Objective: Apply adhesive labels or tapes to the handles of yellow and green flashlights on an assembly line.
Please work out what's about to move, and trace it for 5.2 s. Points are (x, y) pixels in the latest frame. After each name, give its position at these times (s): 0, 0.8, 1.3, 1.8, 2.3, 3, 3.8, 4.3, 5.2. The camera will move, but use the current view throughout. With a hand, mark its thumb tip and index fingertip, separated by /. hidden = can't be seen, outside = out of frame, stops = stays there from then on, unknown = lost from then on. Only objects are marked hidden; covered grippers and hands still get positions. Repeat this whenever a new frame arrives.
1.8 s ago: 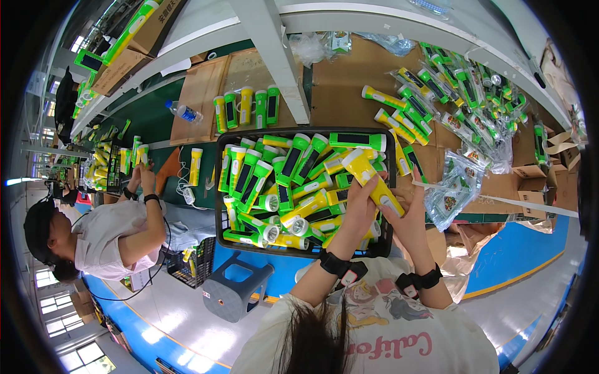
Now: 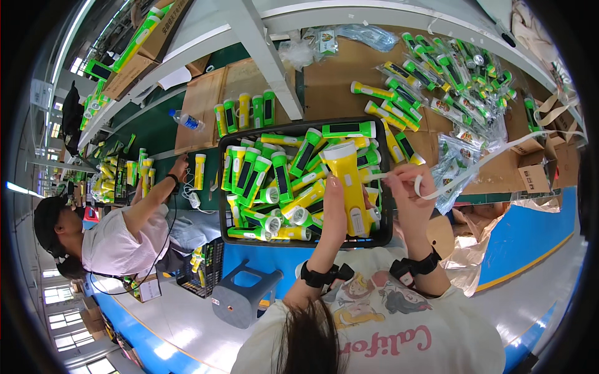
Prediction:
yellow flashlight: (349, 187) (380, 195) (355, 198) (332, 190) (331, 196) (347, 191) (344, 152) (386, 108) (433, 103)
long white label strip: (473, 169) (490, 198) (491, 176) (481, 154) (470, 161) (461, 168) (458, 251) (505, 217) (500, 215)
left hand: (332, 178)/(351, 180) (374, 194)/(384, 180) (358, 190)/(364, 181) (337, 179)/(337, 179) (334, 188)/(336, 185) (347, 181)/(347, 176) (352, 135)/(345, 130) (386, 115)/(382, 97) (312, 199)/(307, 184)
right hand: (396, 178)/(406, 178) (404, 198)/(413, 198) (417, 183)/(419, 187) (382, 205)/(388, 178) (347, 190)/(349, 183) (364, 190)/(365, 189) (384, 208)/(385, 204) (433, 188)/(432, 189) (438, 177)/(436, 179)

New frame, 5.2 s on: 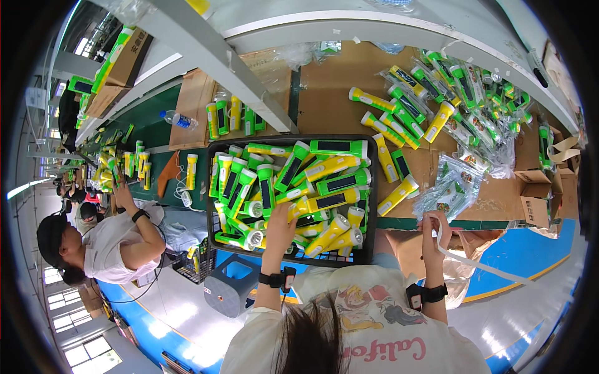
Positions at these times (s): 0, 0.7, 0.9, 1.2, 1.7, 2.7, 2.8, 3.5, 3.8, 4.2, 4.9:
long white label strip: (482, 267) (484, 247) (482, 246) (477, 233) (462, 254) (479, 216) (481, 235) (475, 245) (485, 236) (481, 236) (471, 231)
green flashlight: (307, 230) (333, 207) (311, 231) (311, 238) (330, 244) (338, 244) (341, 236) (351, 134) (342, 121) stops
yellow and green flashlight: (339, 148) (339, 148) (339, 148) (339, 148) (339, 148) (339, 148) (339, 148) (339, 148) (339, 148) (344, 150) (334, 223)
left hand: (296, 218)/(291, 203) (323, 220)/(315, 199) (323, 240)/(331, 208) (308, 219)/(323, 219) (311, 229)/(324, 210) (346, 231)/(335, 201) (350, 225)/(340, 196) (360, 138)/(350, 130) (343, 165)/(341, 146) (347, 163)/(345, 147) (338, 196)/(350, 197)
right hand: (426, 216)/(424, 216) (415, 243)/(414, 241) (404, 241)/(403, 238) (373, 237)/(373, 233) (345, 243)/(347, 240) (386, 226)/(385, 227) (391, 232)/(391, 231) (375, 244)/(376, 243) (395, 228)/(396, 229) (389, 235)/(389, 235) (380, 220)/(380, 217)

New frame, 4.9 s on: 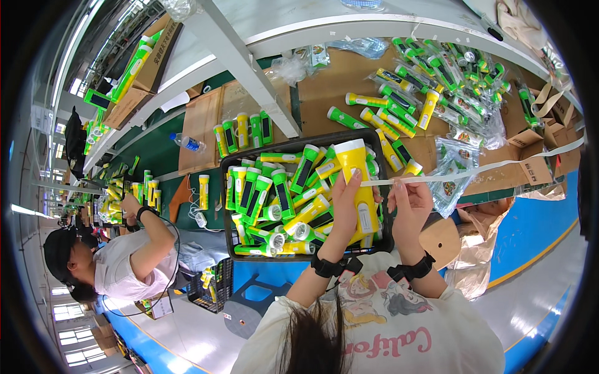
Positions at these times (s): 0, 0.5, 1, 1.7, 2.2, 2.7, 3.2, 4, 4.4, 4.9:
long white label strip: (477, 170) (472, 170) (481, 180) (497, 187) (487, 202) (484, 183) (472, 189) (465, 187) (464, 186) (478, 174)
yellow and green flashlight: (358, 185) (359, 193) (367, 189) (362, 121) (351, 120) stops
yellow and green flashlight: (342, 162) (342, 162) (342, 162) (342, 162) (343, 167) (346, 187) (344, 208) (345, 203) (339, 212) (359, 213)
left hand: (356, 171)/(366, 173) (346, 180)/(357, 167) (374, 181)/(366, 169) (353, 140)/(351, 134) (349, 174)/(337, 165) (337, 172)/(353, 172) (340, 196)/(346, 187) (343, 201)/(344, 190) (334, 199)/(331, 186) (355, 198)/(347, 181)
right hand: (397, 183)/(397, 181) (386, 184)/(385, 184) (391, 187)/(390, 182) (418, 193)/(417, 193) (403, 197)/(402, 195) (409, 195)/(403, 190) (370, 209)/(366, 208) (368, 198)/(365, 196) (371, 189)/(371, 185) (396, 187)/(400, 192)

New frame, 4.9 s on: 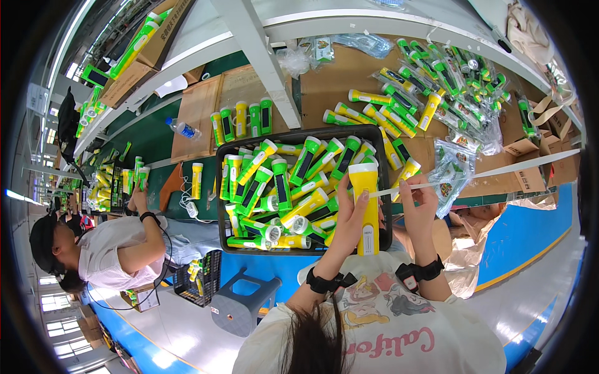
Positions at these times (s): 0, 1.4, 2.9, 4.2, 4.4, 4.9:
long white label strip: (482, 175) (509, 187) (486, 178) (508, 182) (505, 191) (498, 185)
yellow and green flashlight: (366, 207) (362, 113) stops
yellow and green flashlight: hidden (317, 179) (364, 200) (377, 108) stops
yellow and green flashlight: (305, 160) (305, 160) (305, 160) (305, 160) (305, 160) (329, 173)
left hand: (362, 191)/(353, 174) (327, 165)/(322, 157) (353, 189)/(365, 178) (374, 132)/(368, 126) (314, 159)/(303, 152) (318, 165)/(341, 166)
right hand: (401, 183)/(405, 188) (429, 187)/(430, 191) (387, 190)/(388, 192) (433, 181)/(433, 185) (425, 179)/(426, 185) (407, 179)/(405, 181)

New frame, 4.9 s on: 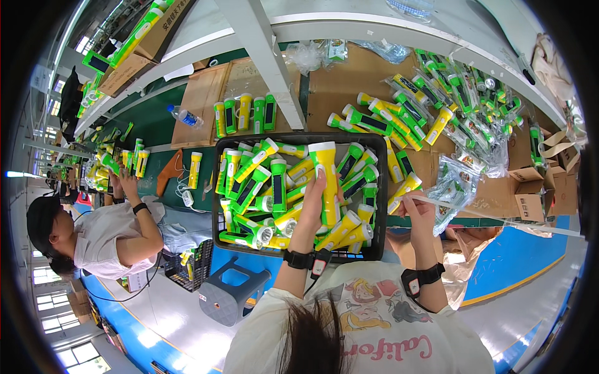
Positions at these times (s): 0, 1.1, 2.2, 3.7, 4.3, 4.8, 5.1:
long white label strip: (496, 218) (468, 239) (469, 230) (488, 214) (475, 236) (480, 211) (499, 229)
yellow and green flashlight: (326, 183) (347, 224) (344, 225) (386, 199) (395, 145) (414, 153) (414, 153)
left hand: (316, 172)/(339, 175) (346, 219)/(346, 206) (331, 209)/(350, 209) (396, 185)/(390, 170) (393, 121)/(389, 129) (353, 156)/(347, 150) (341, 167)/(331, 158)
right hand: (405, 197)/(403, 199) (359, 226)/(359, 223) (408, 213)/(403, 219) (438, 186)/(440, 195) (416, 212)/(422, 208) (428, 193)/(430, 200) (432, 196)/(432, 203)

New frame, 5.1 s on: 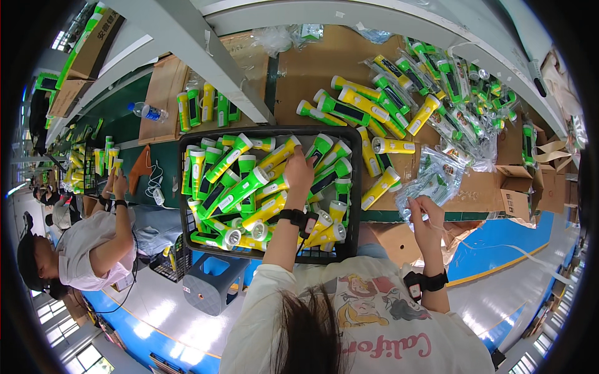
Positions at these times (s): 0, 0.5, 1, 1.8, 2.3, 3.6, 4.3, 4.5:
long white label strip: (482, 246) (459, 254) (447, 273) (433, 288) (438, 275) (500, 263) (430, 216) (400, 221)
yellow and green flashlight: (298, 173) (311, 208) (308, 261) (305, 283) (302, 275) (390, 150) (395, 112) (395, 112)
left hand: (314, 158)/(303, 149) (302, 187)/(326, 188) (300, 231)/(322, 226) (270, 253)/(321, 237) (282, 242)/(316, 234) (400, 134)/(392, 134) (281, 193)/(279, 184) (285, 186)/(282, 180)
right hand: (412, 201)/(411, 208) (382, 229)/(382, 231) (371, 255)/(371, 257) (347, 278)/(350, 277) (349, 263)/(351, 263) (406, 236)/(410, 238) (392, 208)/(398, 213) (377, 214)/(381, 218)

